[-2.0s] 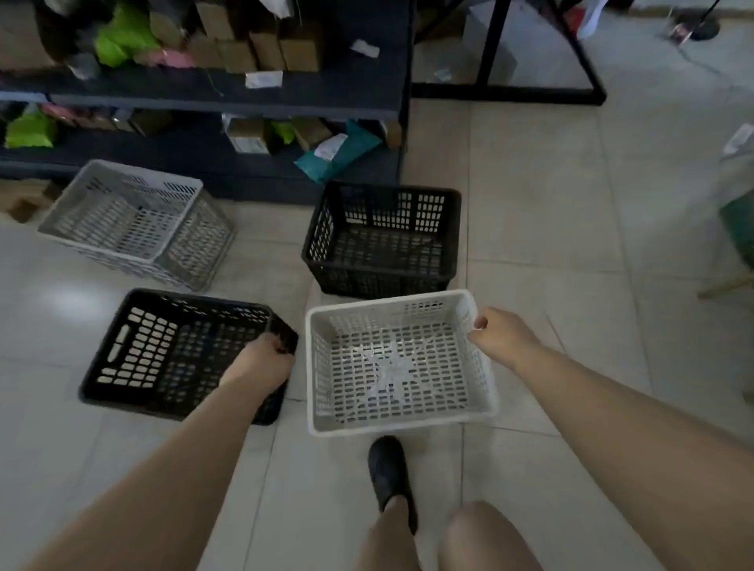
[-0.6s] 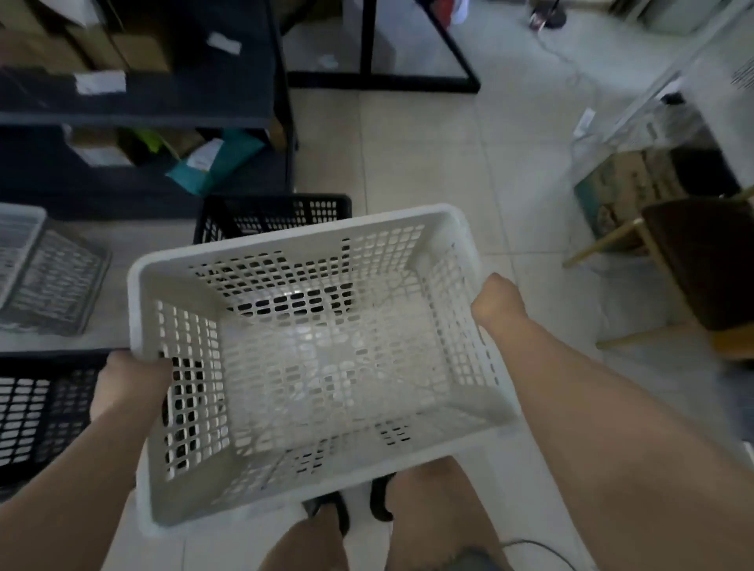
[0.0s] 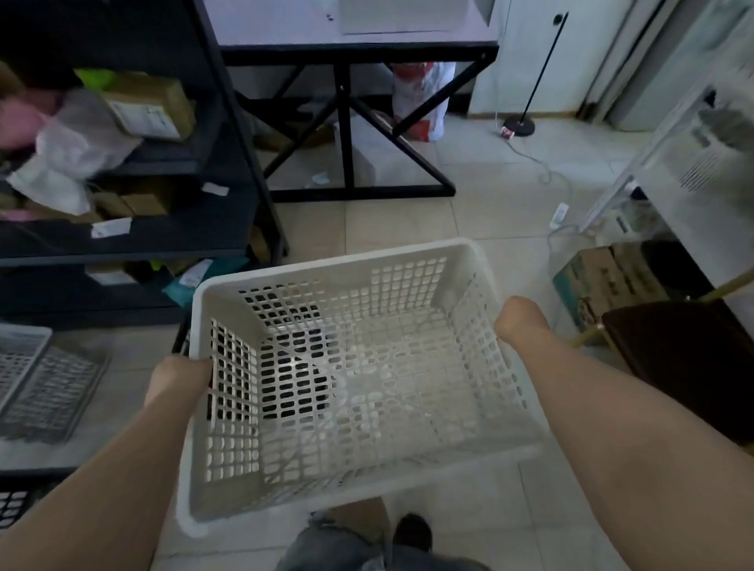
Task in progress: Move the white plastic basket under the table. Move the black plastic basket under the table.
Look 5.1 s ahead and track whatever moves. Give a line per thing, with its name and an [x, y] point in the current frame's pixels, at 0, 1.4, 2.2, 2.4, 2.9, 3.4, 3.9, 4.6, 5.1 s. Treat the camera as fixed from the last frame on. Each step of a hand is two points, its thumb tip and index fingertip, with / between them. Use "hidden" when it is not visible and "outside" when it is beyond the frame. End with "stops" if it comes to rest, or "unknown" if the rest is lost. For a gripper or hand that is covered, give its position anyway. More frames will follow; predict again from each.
white plastic basket: [359, 383] [370, 165] [356, 211] [356, 209] [353, 215] stops
left hand: [206, 363]/[200, 379] [319, 179]/[320, 184] [339, 236]/[336, 244] [344, 233]/[343, 238] [320, 170]/[313, 182] [366, 137]/[354, 154] [396, 241]/[373, 260] [88, 460]/[71, 471] outside
right hand: [505, 325]/[504, 328] [397, 116]/[398, 118] [358, 166]/[357, 169] [357, 167]/[357, 167] [330, 132]/[329, 139] [321, 88]/[319, 98] [332, 169]/[331, 178] [112, 312]/[115, 321] [103, 301]/[111, 305]

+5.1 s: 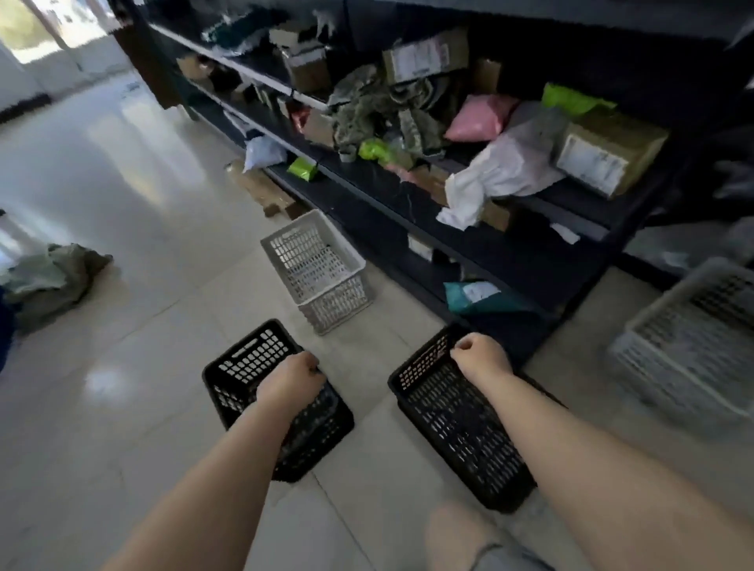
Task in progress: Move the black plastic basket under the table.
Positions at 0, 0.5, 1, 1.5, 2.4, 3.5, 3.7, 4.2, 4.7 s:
black plastic basket with fine mesh: [469, 424] [469, 424] [468, 431] [459, 419] [694, 479] outside outside outside [752, 332]
left hand: [319, 373]/[318, 364] [436, 329]/[434, 314] [430, 354]/[425, 345] [425, 322]/[421, 325] [631, 298]/[607, 303] outside outside outside outside
right hand: [454, 349]/[453, 350] [528, 382]/[535, 388] [522, 446]/[560, 466] [551, 451]/[567, 466] outside outside outside outside outside

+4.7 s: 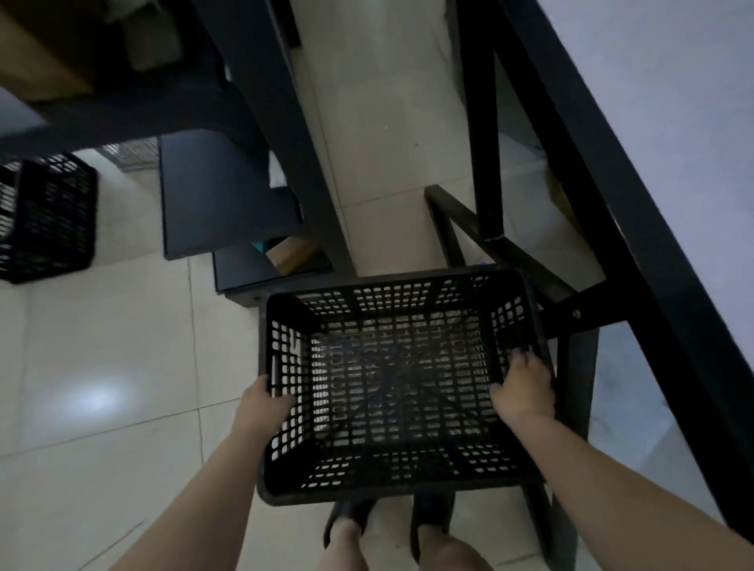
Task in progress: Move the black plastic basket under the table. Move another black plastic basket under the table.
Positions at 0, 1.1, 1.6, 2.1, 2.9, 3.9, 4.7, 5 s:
black plastic basket with fine mesh: [398, 383] hidden hidden hidden hidden hidden [399, 402] [399, 402]
black plastic basket with large holes: [45, 218] [45, 218] [45, 218] [45, 218] [45, 218] [51, 224] outside outside
left hand: [290, 400]/[280, 385] outside outside outside outside outside outside outside
right hand: [495, 382]/[514, 352] outside outside outside outside outside outside outside

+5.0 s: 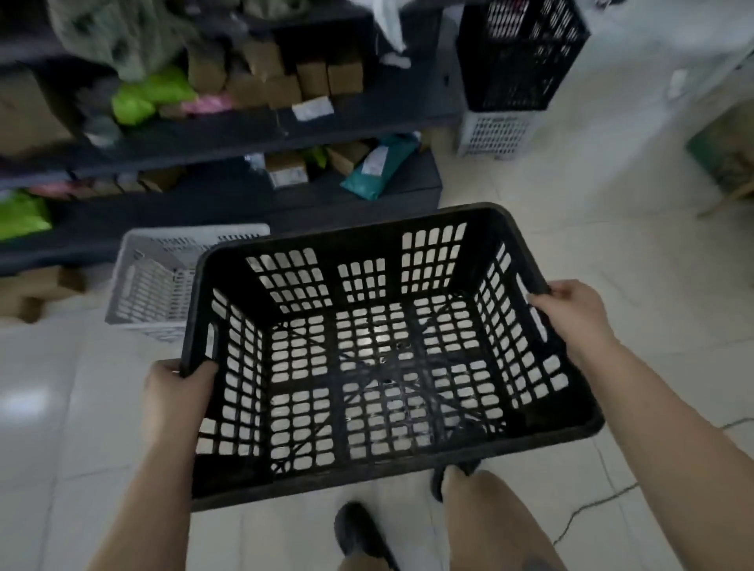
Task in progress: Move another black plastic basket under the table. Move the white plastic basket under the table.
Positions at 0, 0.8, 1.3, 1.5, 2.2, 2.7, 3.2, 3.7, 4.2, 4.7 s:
black plastic basket with large holes: [383, 353] [647, 109] [727, 35] outside outside outside outside outside outside outside
left hand: [214, 365]/[209, 377] [546, 24]/[516, 43] outside outside outside outside outside outside outside outside
right hand: [525, 296]/[529, 287] outside outside outside outside outside outside outside outside outside

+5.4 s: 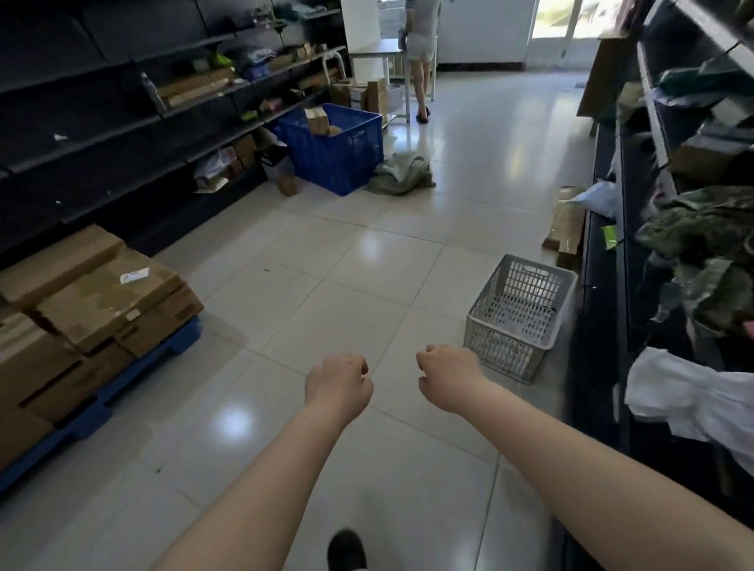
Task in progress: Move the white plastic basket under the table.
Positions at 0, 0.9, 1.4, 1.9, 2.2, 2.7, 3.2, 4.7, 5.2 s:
white slotted plastic basket: [518, 316] [518, 316] [518, 316] [518, 316] [518, 311] [503, 308] [507, 246] [427, 504] outside
left hand: [363, 373]/[364, 363] [480, 173]/[480, 178] [540, 173]/[543, 179] [531, 220]/[538, 223] [524, 255]/[535, 254] [525, 251]/[527, 252] [550, 172]/[555, 176] [564, 443]/[554, 438] outside
right hand: [424, 369]/[424, 360] [511, 203]/[512, 208] [552, 209]/[552, 213] [510, 261]/[510, 270] [502, 304]/[505, 321] [492, 321]/[486, 323] [470, 231]/[465, 241] [265, 482]/[280, 470] outside

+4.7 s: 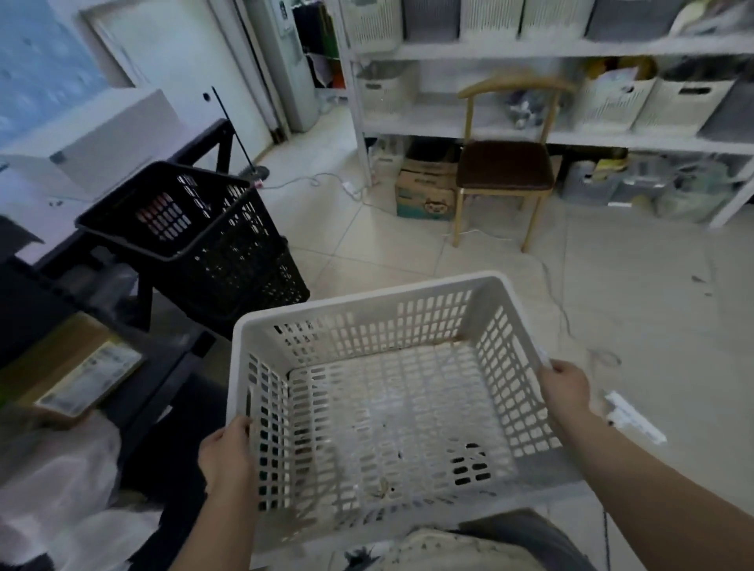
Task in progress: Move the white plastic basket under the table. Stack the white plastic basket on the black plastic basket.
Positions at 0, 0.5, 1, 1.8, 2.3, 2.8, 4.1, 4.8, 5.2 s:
white slotted plastic basket: [395, 418] [383, 296] [374, 211] [334, 136] [274, 106] [212, 69] [136, 145] [130, 140] [126, 172]
left hand: [254, 418]/[260, 432] [279, 317]/[288, 322] [292, 213]/[298, 213] [285, 131]/[287, 140] [219, 87]/[222, 94] [189, 37]/[193, 45] [164, 107]/[164, 106] [162, 99]/[161, 113] [235, 157]/[229, 154]
right hand: [545, 371]/[536, 380] [466, 211]/[466, 215] [431, 132]/[434, 136] [364, 70]/[369, 72] [297, 43]/[300, 47] [215, 10]/[214, 16] [35, 94]/[36, 98] [52, 85]/[44, 94] [134, 127]/[127, 130]

